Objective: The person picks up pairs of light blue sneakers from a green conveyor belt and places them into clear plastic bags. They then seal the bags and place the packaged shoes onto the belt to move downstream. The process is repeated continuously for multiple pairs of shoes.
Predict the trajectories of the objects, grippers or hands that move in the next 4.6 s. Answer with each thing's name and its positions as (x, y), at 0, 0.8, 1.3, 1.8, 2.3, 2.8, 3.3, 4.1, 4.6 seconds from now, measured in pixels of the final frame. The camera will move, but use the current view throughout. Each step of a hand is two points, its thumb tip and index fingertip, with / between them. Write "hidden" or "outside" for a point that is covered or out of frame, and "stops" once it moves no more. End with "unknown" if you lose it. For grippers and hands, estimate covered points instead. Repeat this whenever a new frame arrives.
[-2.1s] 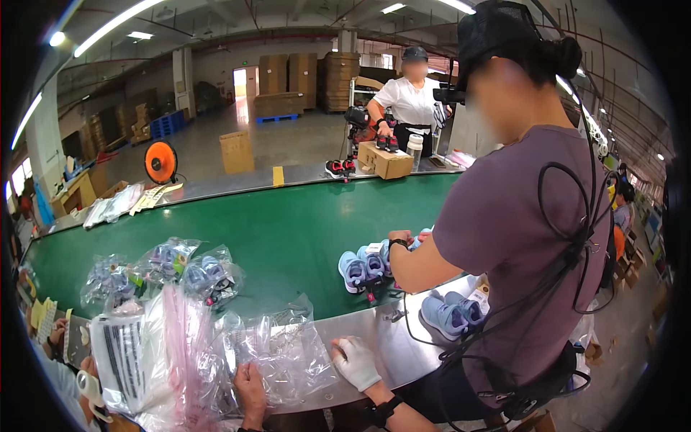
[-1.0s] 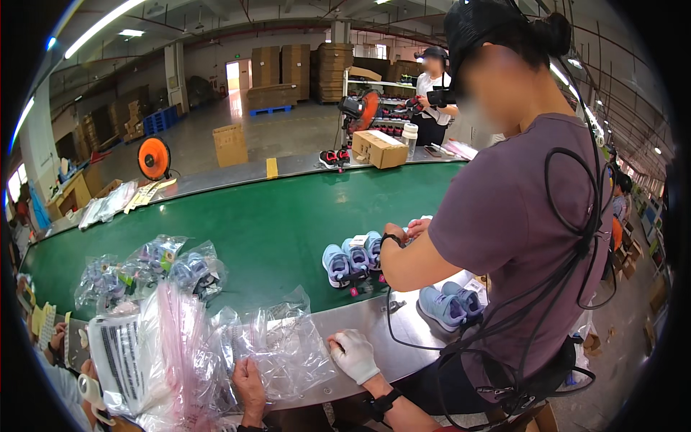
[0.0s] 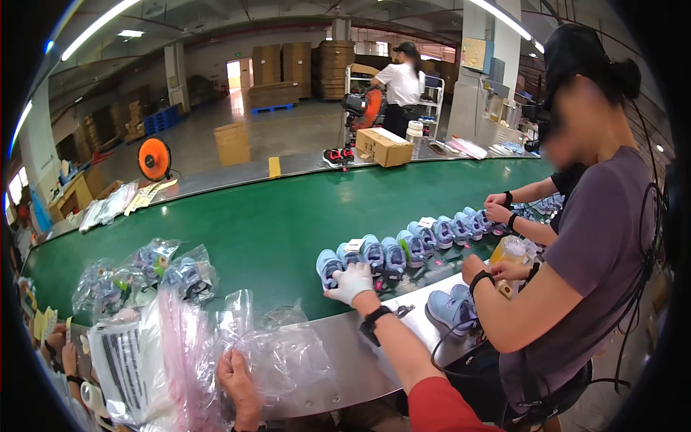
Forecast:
pair of light blue sneakers: (339, 266) (333, 363) (320, 367) (320, 311) (271, 274) stops
pair of light blue sneakers: (382, 255) (382, 255) (382, 255) (382, 255) (382, 255) (382, 255) (382, 255) (382, 255) (357, 256)
clear plastic bag: (275, 351) (279, 349) (323, 350) (323, 308) (273, 275) stops
clear plastic bag: hidden hidden hidden hidden (263, 342) (310, 357) (386, 366) (348, 330) (348, 323)
left hand: (234, 352)/(239, 363) (296, 326)/(299, 332) (350, 344)/(335, 351) (320, 340)/(316, 346) (238, 329)/(244, 330) (242, 332)/(253, 335) (416, 413)/(414, 409) (284, 313)/(286, 327) (278, 317)/(282, 329)
right hand: (328, 294)/(341, 279) (316, 364)/(322, 349) (308, 376)/(305, 364) (288, 323)/(290, 312) (277, 318)/(274, 321) (352, 341)/(358, 339) (335, 352)/(328, 345) (371, 284)/(369, 274) (350, 268)/(360, 265)

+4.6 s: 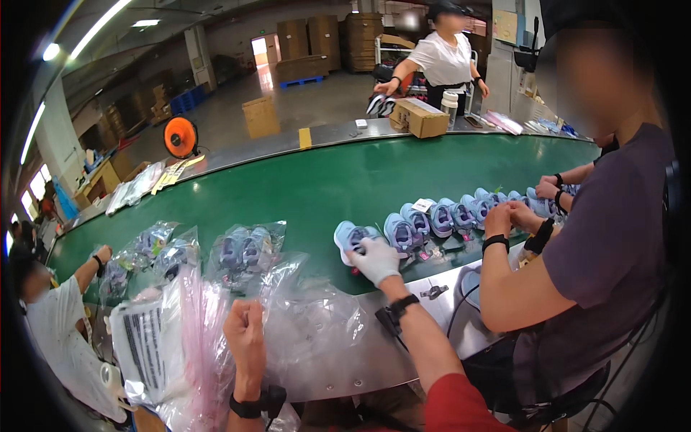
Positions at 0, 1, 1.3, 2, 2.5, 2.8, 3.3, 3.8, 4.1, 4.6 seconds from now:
pair of light blue sneakers: (356, 241) (344, 339) (317, 330) (262, 268) stops
pair of light blue sneakers: (407, 228) (407, 228) (407, 228) (407, 228) (407, 228) (407, 228) (407, 228) (407, 228) (357, 236) (354, 245)
clear plastic bag: (308, 324) (356, 339) (325, 335) (262, 262) stops
clear plastic bag: hidden hidden hidden (261, 295) (289, 335) (311, 339) (315, 343) (279, 328) (273, 320) (282, 336)
left hand: (256, 304)/(259, 316) (388, 357)/(385, 355) (354, 374)/(349, 377) (248, 300)/(253, 306) (224, 305)/(234, 312) (357, 362)/(361, 363) (346, 397)/(340, 400) (252, 322)/(254, 331) (251, 327)/(252, 334) (261, 324)/(262, 333)
right hand: (351, 252)/(364, 249) (326, 363)/(318, 351) (317, 329)/(321, 321) (289, 293)/(293, 296) (344, 322)/(354, 321) (319, 343)/(315, 334) (292, 326)/(291, 320) (335, 266)/(341, 255) (345, 263)/(355, 248) (352, 270)/(363, 252)

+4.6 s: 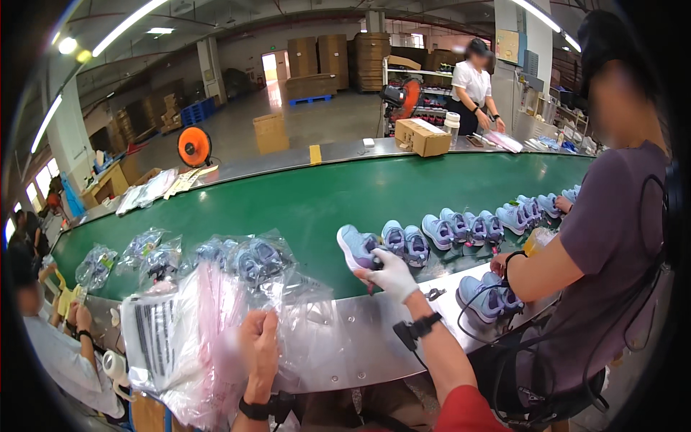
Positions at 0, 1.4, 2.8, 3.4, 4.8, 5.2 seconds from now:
pair of light blue sneakers: (360, 249) (314, 336) (275, 249) stops
pair of light blue sneakers: (405, 243) (405, 243) (405, 243) (405, 243) (369, 241) (399, 233)
clear plastic bag: (294, 324) (322, 325) (280, 252) stops
clear plastic bag: hidden hidden (307, 320) (347, 316) (366, 332) (358, 337)
left hand: (273, 316)/(274, 325) (366, 334)/(369, 332) (296, 303)/(304, 304) (296, 302)/(304, 301) (331, 296)/(327, 288) (322, 296)/(321, 291)
right hand: (358, 273)/(368, 257) (306, 367)/(292, 359) (325, 296)/(323, 305) (397, 319)/(403, 302) (360, 262)/(374, 251) (450, 232)/(423, 231)

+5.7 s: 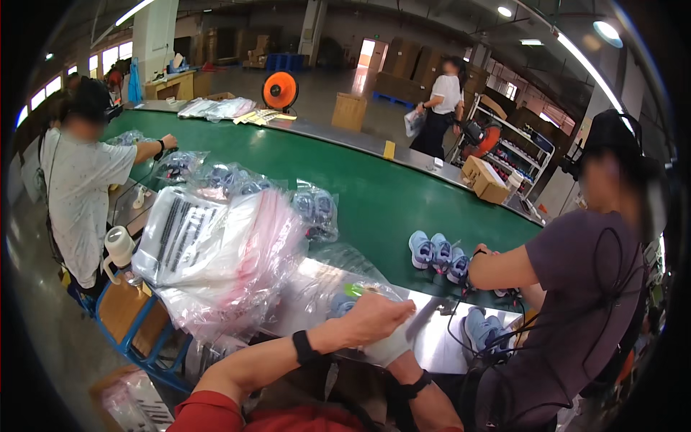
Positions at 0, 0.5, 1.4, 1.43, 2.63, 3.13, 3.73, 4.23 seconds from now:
pair of light blue sneakers: (354, 305) (359, 292) (339, 210) stops
clear plastic bag: (337, 289) (356, 304) (341, 212) stops
clear plastic bag: hidden hidden hidden hidden (224, 208) (189, 212) (407, 228) (391, 299)
left hand: (397, 303)/(398, 299) (364, 332)/(373, 327) (251, 224)/(235, 218) (253, 215)/(232, 215) (218, 226)/(217, 224) (183, 163)/(180, 185) (443, 205)/(432, 203) (362, 235)/(363, 240)
right hand: (354, 330)/(360, 321) (354, 323)/(363, 315) (328, 271)/(331, 272) (328, 279)/(330, 279) (358, 308)/(357, 308) (363, 314)/(361, 315) (419, 292)/(406, 288) (434, 308)/(431, 319)

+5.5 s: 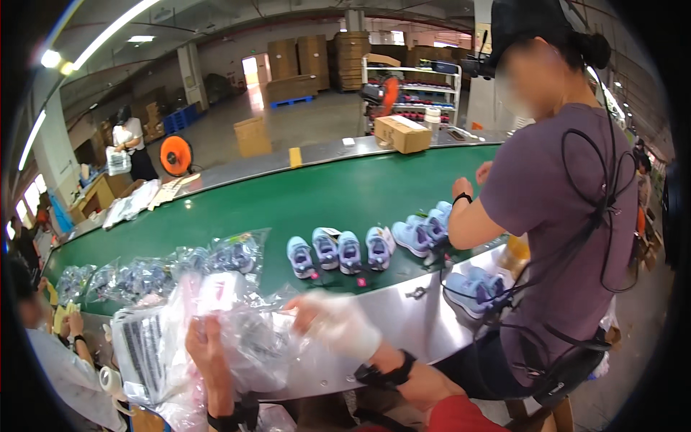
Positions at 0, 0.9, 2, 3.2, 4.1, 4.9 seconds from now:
pair of light blue sneakers: (313, 253) (346, 254) (300, 307) (240, 248) stops
pair of light blue sneakers: (364, 251) (364, 251) (364, 251) (364, 251) (364, 251) (339, 248)
clear plastic bag: (254, 329) (276, 323) (305, 302) (246, 249) stops
clear plastic bag: hidden hidden hidden (297, 331) (274, 310) (272, 317)
left hand: (211, 318)/(217, 325) (242, 313)/(247, 315) (323, 324)/(319, 327) (252, 311)/(259, 313) (233, 316)/(239, 326) (244, 305)/(251, 312)
right hand: (301, 323)/(291, 312) (407, 241)/(367, 239) (297, 318)/(297, 307) (342, 316)/(346, 304) (318, 250)/(327, 237) (378, 241)/(358, 242)

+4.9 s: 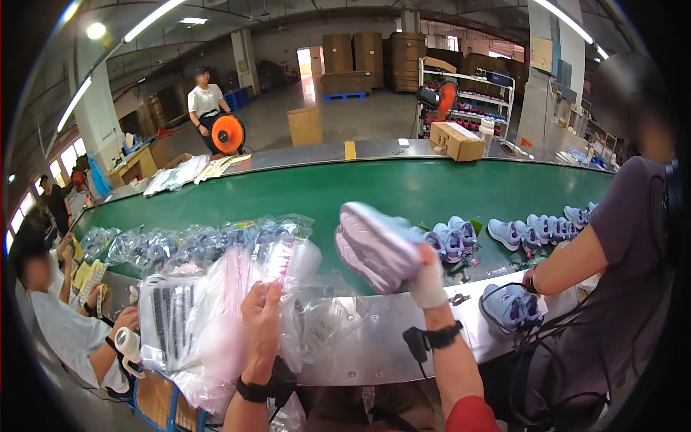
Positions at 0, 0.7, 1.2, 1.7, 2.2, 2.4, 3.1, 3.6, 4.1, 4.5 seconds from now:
pair of light blue sneakers: (378, 247) (367, 332) (339, 275) (325, 232) stops
pair of light blue sneakers: (430, 250) (430, 250) (430, 250) (430, 250) (430, 250) (430, 250) (430, 250) (389, 239) (378, 307) (377, 337)
clear plastic bag: (302, 302) (369, 323) (342, 272) (329, 232) stops
clear plastic bag: hidden hidden hidden (299, 290) (320, 304) (334, 310) (319, 295) (327, 285) (337, 300) (343, 314)
left hand: (277, 287)/(282, 295) (387, 346)/(386, 342) (337, 315)/(331, 316) (278, 280)/(284, 284) (263, 288)/(274, 297) (317, 294)/(320, 309) (293, 291)/(295, 308) (297, 278)/(302, 293) (343, 284)/(340, 296) (360, 265)/(356, 266)
right hand: (416, 246)/(397, 244) (350, 338)/(339, 329) (312, 275)/(310, 269) (321, 279)/(322, 282) (384, 303)/(388, 298) (372, 314)/(378, 298) (361, 300)/(352, 293) (385, 257)/(391, 252) (382, 330)/(393, 318) (353, 370)/(357, 361)

